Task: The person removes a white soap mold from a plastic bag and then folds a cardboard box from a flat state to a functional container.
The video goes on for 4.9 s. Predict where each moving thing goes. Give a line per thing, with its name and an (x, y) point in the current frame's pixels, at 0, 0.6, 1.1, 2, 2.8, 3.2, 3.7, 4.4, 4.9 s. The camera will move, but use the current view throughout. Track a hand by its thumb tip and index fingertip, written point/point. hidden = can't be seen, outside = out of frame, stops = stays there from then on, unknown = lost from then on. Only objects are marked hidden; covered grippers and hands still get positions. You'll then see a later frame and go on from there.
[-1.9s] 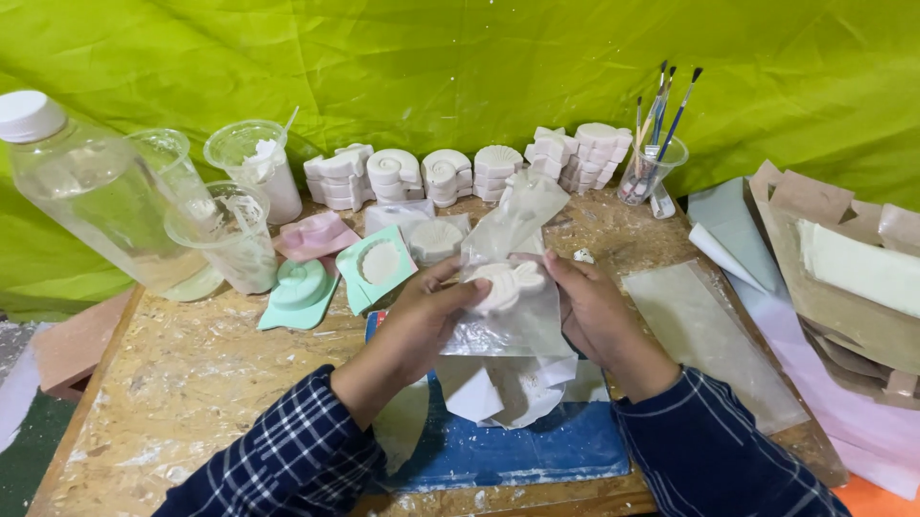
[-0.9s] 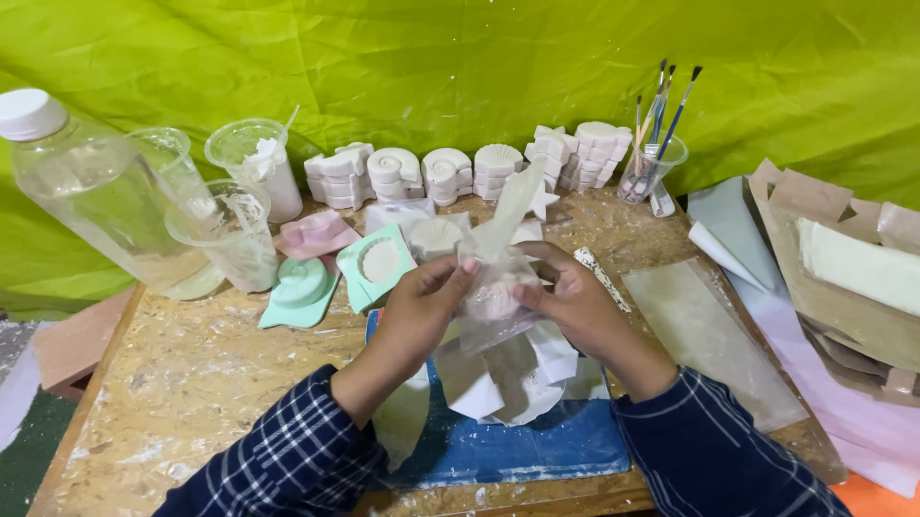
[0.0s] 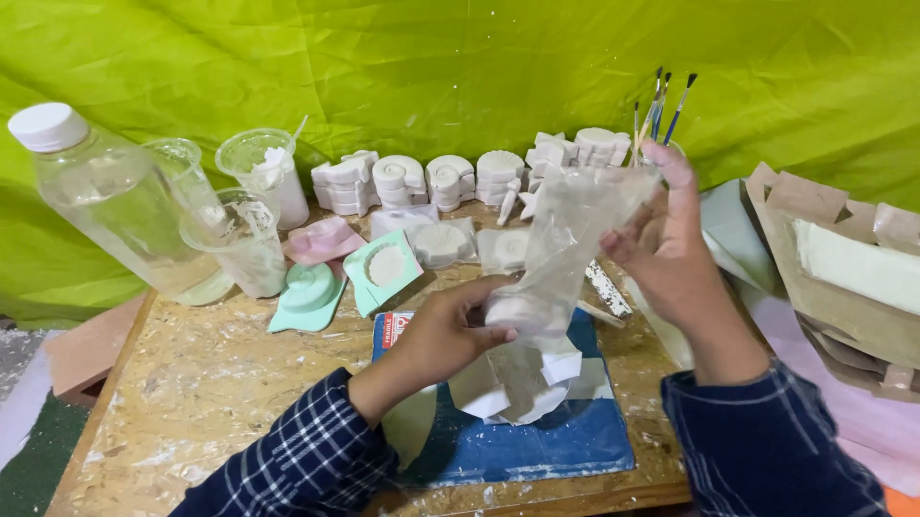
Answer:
white molded plaster piece: (520, 312) (507, 285) (505, 291) (483, 256) (496, 274) (494, 276) (490, 272) (488, 275) (497, 276)
small clear plastic bag: (563, 247) (533, 220) (543, 228) (531, 224) (533, 206) (533, 205) (532, 206) (535, 211) (542, 208)
left hand: (516, 337)/(519, 279) (498, 303)/(504, 258) (497, 304)/(507, 266) (469, 285)/(475, 244) (487, 289)/(488, 248) (483, 288)/(486, 247) (479, 287)/(483, 247) (478, 287)/(481, 247) (486, 288)/(489, 250)
right hand: (596, 229)/(638, 144) (627, 188)/(621, 138) (623, 173)/(615, 142) (577, 161)/(599, 158) (602, 146)/(606, 131) (630, 153)/(622, 149) (625, 167)/(632, 142) (614, 182)/(616, 172) (632, 167)/(644, 134)

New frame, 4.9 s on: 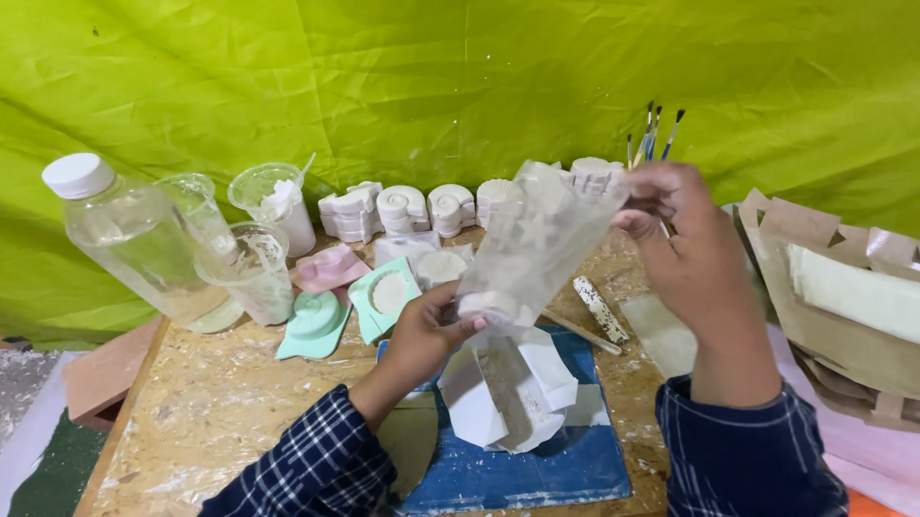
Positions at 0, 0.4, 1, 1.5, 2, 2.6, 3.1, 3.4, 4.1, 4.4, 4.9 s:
white molded plaster piece: (496, 309) (497, 309) (496, 345) (503, 350) (503, 345) (519, 388) (516, 394) (518, 399) hidden hidden hidden
small clear plastic bag: (538, 247) (508, 245) (509, 305) (509, 288) (489, 283) (540, 316) (547, 326) (526, 309) (527, 310) (521, 303) (514, 325)
left hand: (485, 321)/(489, 284) (484, 306)/(481, 280) (464, 305)/(468, 305) (501, 320)/(482, 290) (496, 313)/(492, 314) (515, 363)/(510, 367) (519, 363)/(506, 380) (513, 342)/(517, 346) (483, 314)/(486, 313) (479, 307)/(475, 303) (482, 314)/(478, 312)
right hand: (619, 214)/(630, 182) (527, 274)/(527, 295) (532, 310)/(529, 310) (514, 327)/(513, 324) (577, 279)/(573, 249) (609, 317)/(600, 301) (598, 236)/(623, 215) (561, 326)/(615, 261) (562, 331)/(559, 303) (563, 317)/(561, 286) (568, 313)/(558, 309)

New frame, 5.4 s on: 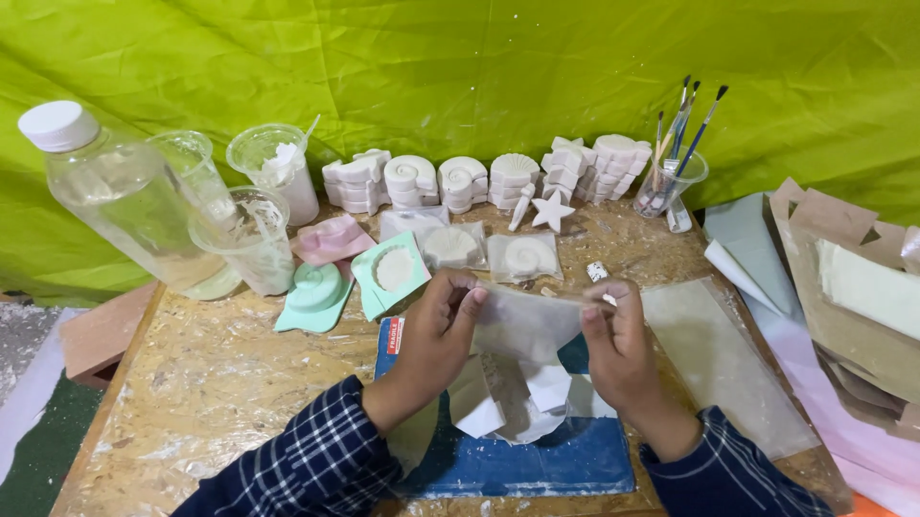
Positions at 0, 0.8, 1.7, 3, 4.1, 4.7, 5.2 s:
white molded plaster piece: hidden (519, 348) (531, 343) (600, 245) stops
small clear plastic bag: (526, 327) (514, 324) (531, 339) (604, 246) stops
folded white paper tray: (509, 386) (509, 386) (509, 386) (520, 391) (551, 365) (541, 328) (645, 238)
wooden craft stick: (616, 338) (616, 338) (616, 338) (616, 338) (529, 351) (519, 301) (633, 219)
left hand: (473, 291)/(476, 293) (468, 288)/(461, 267) (504, 362)/(517, 334) (487, 399)/(515, 380) (488, 380)/(501, 366) (487, 356)/(503, 343) (488, 319)/(503, 296)
right hand: (591, 314)/(586, 305) (550, 312)/(535, 308) (553, 312)/(548, 287) (598, 248)/(631, 231) (543, 334)/(536, 321) (554, 327)/(570, 261) (698, 239)/(716, 220)

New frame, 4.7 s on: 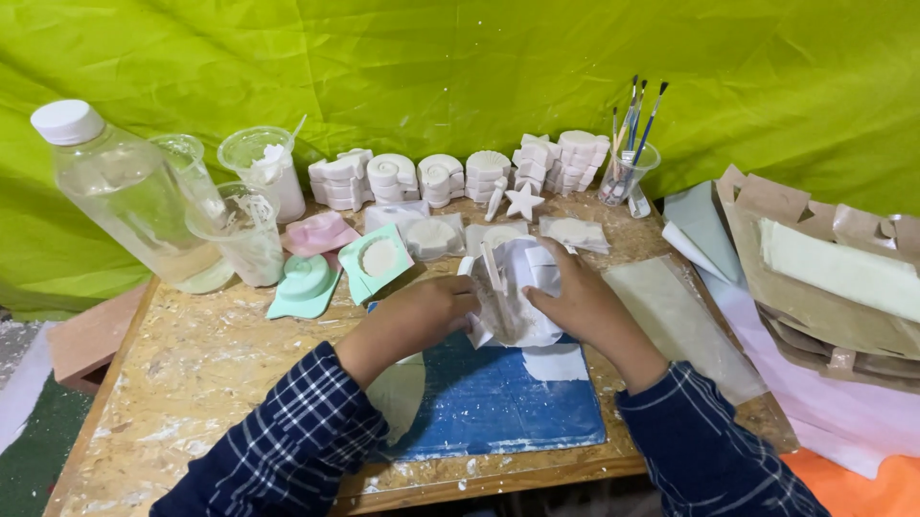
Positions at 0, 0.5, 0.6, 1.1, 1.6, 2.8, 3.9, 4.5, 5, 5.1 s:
folded white paper tray: (513, 293) (605, 217) (623, 210) (626, 226) stops
wooden craft stick: (492, 267) (592, 199) (609, 194) hidden hidden hidden hidden hidden hidden hidden
stack of clear plastic bags: (841, 270) (841, 270) (841, 270) (841, 270) (841, 270) (866, 272) (847, 287) (819, 216) outside (918, 294)
flat brown cardboard box blank: (831, 270) (831, 270) (831, 270) (831, 270) (831, 270) outside (917, 269) (880, 249) (677, 177) (587, 202)
left hand: (467, 324)/(481, 311) (466, 289)/(479, 267) (463, 288)/(477, 269) (467, 293)/(482, 275) (532, 297)/(539, 287) (760, 294)/(770, 276) (738, 299)/(737, 254) (708, 281)/(727, 243) (538, 249)/(544, 203) (458, 275)/(459, 220)
right hand: (525, 292)/(538, 236) (650, 215)/(666, 199) (660, 211)/(683, 196) (656, 224)/(677, 218) (781, 274)/(795, 296) (811, 276)/(793, 246) (763, 278)/(761, 251) (831, 247)/(828, 226) outside (843, 319)/(826, 270)

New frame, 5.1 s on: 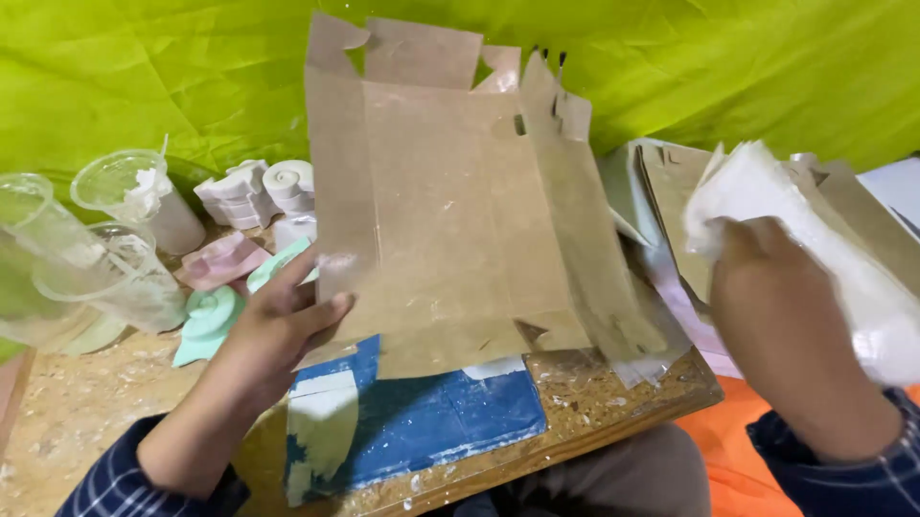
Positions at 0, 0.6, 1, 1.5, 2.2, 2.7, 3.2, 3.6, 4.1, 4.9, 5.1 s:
stack of clear plastic bags: (798, 251) (652, 306) (643, 322) stops
flat brown cardboard box blank: (467, 208) (341, 379) (353, 404) (381, 368) (386, 361) (382, 356) (370, 377) (372, 366) (371, 339) stops
left hand: (352, 300)/(352, 236) (185, 486)/(184, 429) (206, 515)/(188, 445) (243, 469)/(257, 429) (253, 496)/(252, 489) outside/(401, 514) (487, 483)/(484, 455) (496, 442)/(491, 421) (471, 397)/(474, 408) (472, 390)/(486, 389) (474, 393)/(484, 394)
right hand: (739, 281)/(721, 234) (565, 291)/(588, 264) (537, 390)/(536, 350) (580, 358)/(562, 344) (520, 473)/(497, 412) (569, 445)/(539, 428) (508, 435)/(502, 427) (509, 480)/(512, 436) (510, 432)/(512, 439) (508, 418)/(508, 410) (504, 423)/(501, 414)

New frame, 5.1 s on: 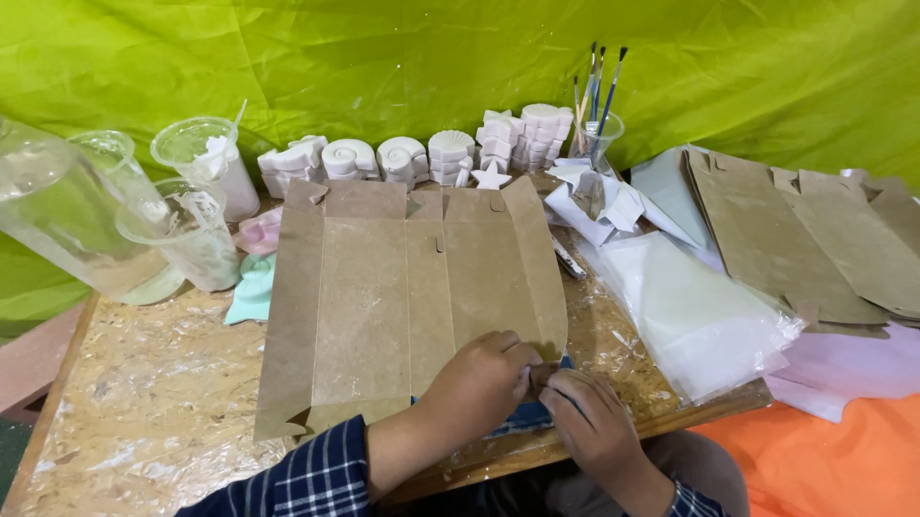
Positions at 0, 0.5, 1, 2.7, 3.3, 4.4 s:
flat brown cardboard box blank: (425, 299) (427, 300) (427, 297) (533, 352) (559, 291) (548, 284)
left hand: (518, 370)/(529, 371) (525, 382)/(547, 378) (538, 402)/(541, 388) outside outside/(452, 408) (465, 384)/(454, 390)
right hand: (548, 403)/(544, 394) (550, 395)/(548, 389) (562, 392)/(557, 372) (649, 276)/(625, 258) (625, 391)/(644, 346) (491, 406)/(482, 412)

